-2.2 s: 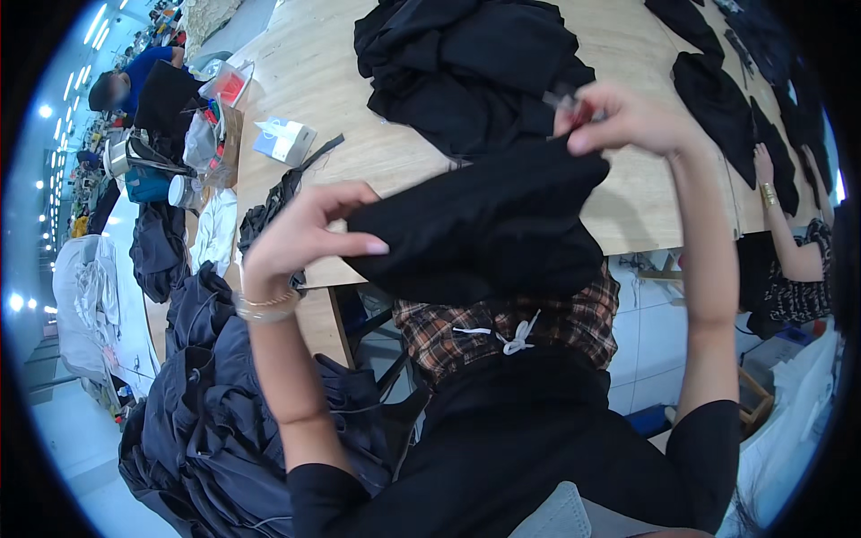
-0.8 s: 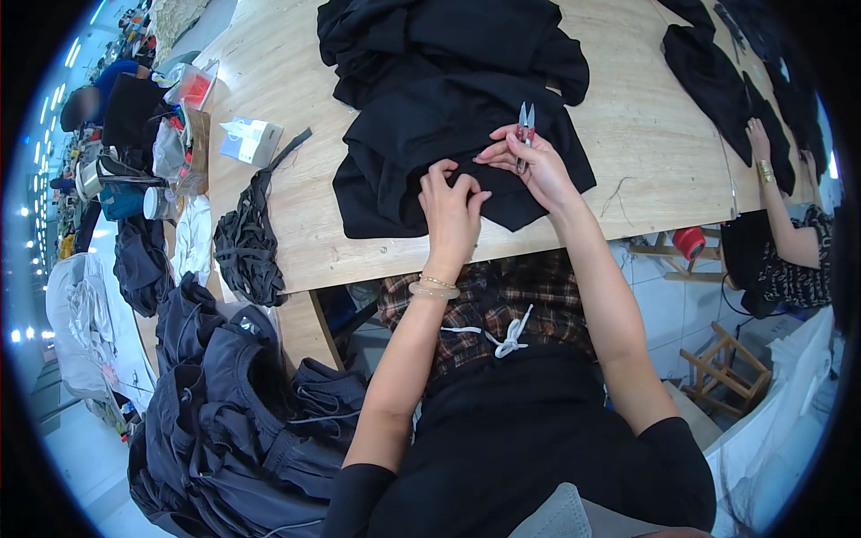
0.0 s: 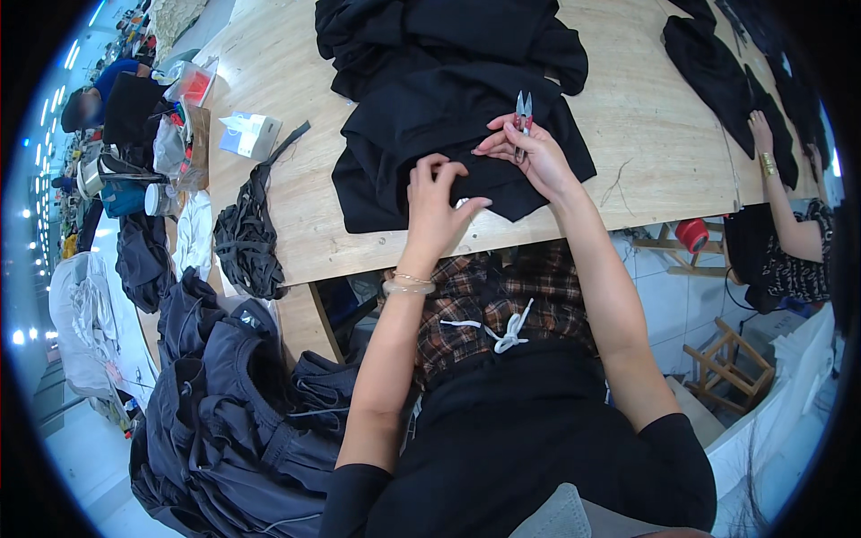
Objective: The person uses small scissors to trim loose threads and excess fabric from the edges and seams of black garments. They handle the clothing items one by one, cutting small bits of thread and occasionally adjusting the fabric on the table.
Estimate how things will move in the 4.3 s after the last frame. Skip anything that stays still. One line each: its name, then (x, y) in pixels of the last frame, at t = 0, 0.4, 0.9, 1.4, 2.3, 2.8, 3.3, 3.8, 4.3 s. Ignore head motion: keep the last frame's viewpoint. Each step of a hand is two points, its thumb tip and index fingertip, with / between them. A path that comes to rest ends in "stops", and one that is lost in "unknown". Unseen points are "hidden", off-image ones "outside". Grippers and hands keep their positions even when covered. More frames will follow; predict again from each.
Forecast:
red-handled thread snips: (522, 124) (522, 124) (521, 123) (521, 123) (500, 124) (488, 164) (476, 168) (501, 151) (505, 153)
left hand: (482, 198)/(461, 176) (454, 183)/(442, 174) (465, 191)/(450, 181) (466, 179)/(455, 181) (460, 183)/(457, 177) (457, 174)/(451, 172) (456, 174)/(451, 171) (456, 174)/(451, 173) (439, 178)/(439, 179)
right hand: (509, 121)/(494, 125) (508, 122)/(493, 126) (507, 122)/(492, 126) (506, 123)/(491, 126) (499, 129)/(500, 143) (484, 170)/(495, 155) (476, 171)/(482, 159) (493, 159)/(507, 151) (496, 160)/(508, 154)

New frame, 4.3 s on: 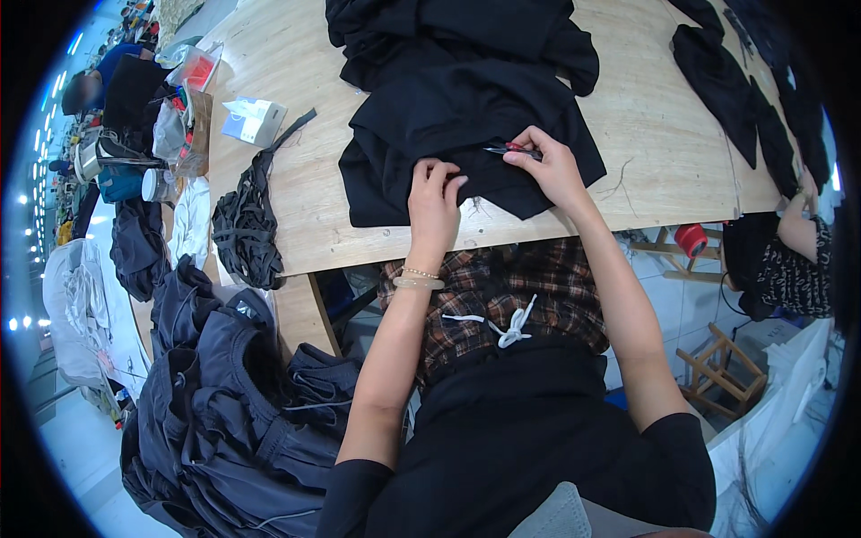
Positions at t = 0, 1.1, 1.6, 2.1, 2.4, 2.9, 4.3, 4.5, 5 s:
red-handled thread snips: (514, 149) (497, 170) (497, 170) (492, 174) (487, 174) (480, 179) (505, 140) (496, 153) (482, 173)
left hand: (448, 171)/(447, 172) (448, 191)/(452, 176) (448, 192)/(451, 175) (449, 193)/(452, 176) (448, 193)/(452, 174) (446, 192)/(450, 175) (466, 213)/(452, 218) (460, 200)/(450, 183) unknown
right hand: (505, 156)/(517, 151) (495, 182)/(500, 166) (493, 183)/(500, 167) (490, 186)/(499, 170) (483, 186)/(493, 170) (479, 192)/(492, 176) (493, 145)/(506, 138) (489, 159)/(502, 146) (486, 184)/(490, 170)

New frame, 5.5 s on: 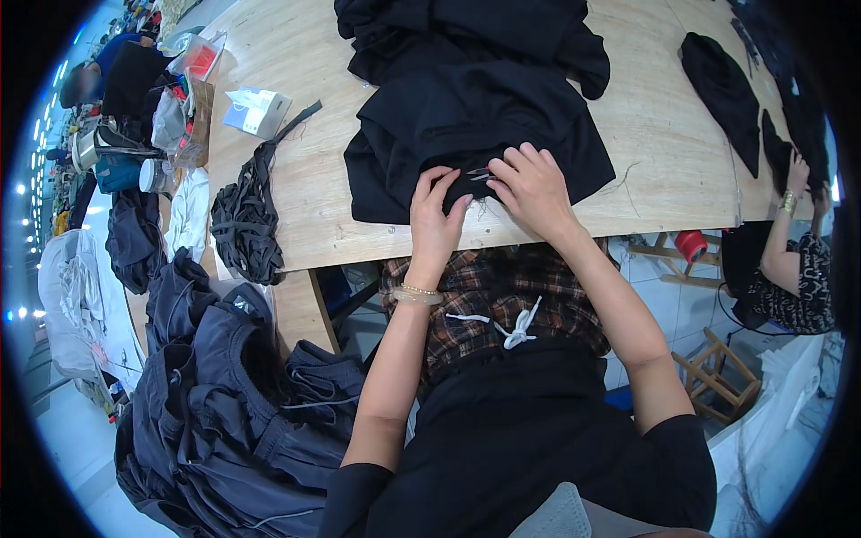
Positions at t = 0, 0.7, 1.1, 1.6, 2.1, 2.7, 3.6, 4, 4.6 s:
red-handled thread snips: (490, 172) (506, 148) stops
right hand: (495, 183)/(496, 171) (494, 155)/(503, 149) stops

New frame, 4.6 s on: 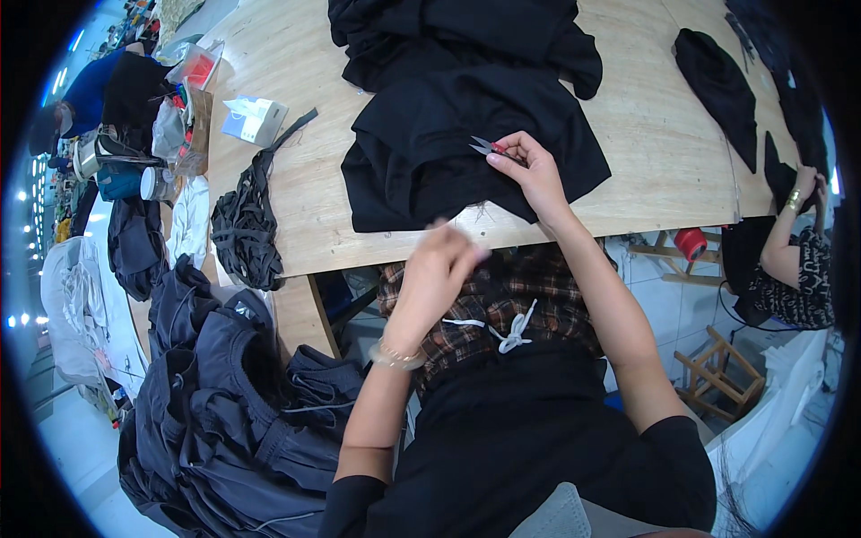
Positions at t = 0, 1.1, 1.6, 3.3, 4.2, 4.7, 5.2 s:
red-handled thread snips: (498, 151) (498, 181) (487, 182) (506, 179) (480, 185) (482, 182) (492, 182)
left hand: (481, 254)/(464, 246) (459, 179)/(459, 179) (459, 176)/(458, 176) (461, 192)/(458, 181) (453, 189)/(452, 186) (447, 188)/(445, 183) (454, 193)/(453, 186)
right hand: (488, 157)/(495, 153) (499, 188)/(505, 174) (495, 182)/(492, 174) (509, 189)/(516, 174) (488, 187)/(487, 178) (491, 186)/(490, 174) (496, 187)/(499, 175)

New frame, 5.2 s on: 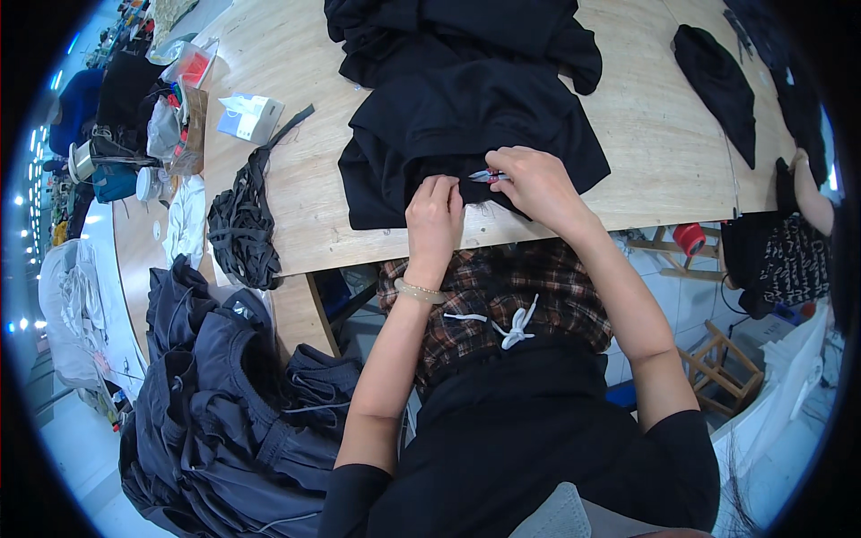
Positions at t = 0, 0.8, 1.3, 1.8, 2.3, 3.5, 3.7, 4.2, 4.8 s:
red-handled thread snips: (494, 176) (483, 182) (498, 166) (525, 148) (524, 148) (501, 188) (500, 188) (526, 158) (530, 152)
left hand: (455, 187)/(454, 181) (456, 187)/(453, 183) (467, 203)/(464, 198) (534, 269)/(536, 252) (477, 192)/(469, 194) (478, 201)/(476, 202) (477, 203)/(475, 204) (498, 198)/(487, 191) (490, 194)/(482, 186)
right hand: (498, 181)/(501, 169) (489, 187)/(488, 174) (499, 175)/(505, 163) (519, 159)/(528, 155) (519, 155)/(526, 152) (517, 196)/(514, 191) (515, 198)/(512, 193) (514, 168)/(525, 158) (521, 159)/(531, 153)

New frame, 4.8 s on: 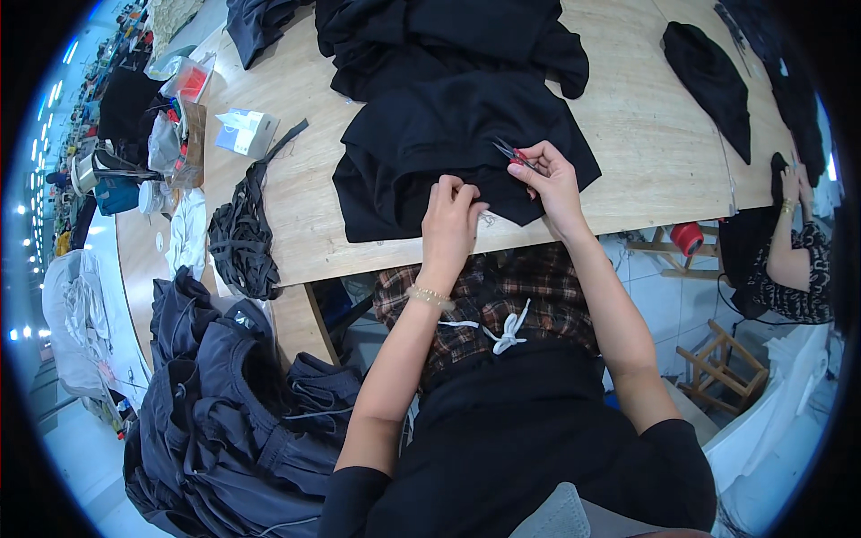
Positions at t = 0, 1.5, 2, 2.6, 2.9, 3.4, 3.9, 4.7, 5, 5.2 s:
red-handled thread snips: (518, 159) (490, 185) (494, 183) (519, 156) (522, 154) (499, 197) (493, 184) stops
left hand: (480, 202)/(471, 194) (466, 183)/(458, 185) (467, 187)/(458, 192) (479, 246)/(476, 243) (464, 224)/(473, 232) (456, 205)/(465, 224) (469, 216)/(461, 208) (462, 188)/(457, 187) stops
right hand: (510, 166)/(519, 160) (492, 193)/(498, 180) (496, 188)/(503, 177) (513, 163)/(514, 158) (512, 162)/(513, 154) (479, 203)/(476, 199) (471, 190)/(483, 194) (492, 196)/(508, 185) stops

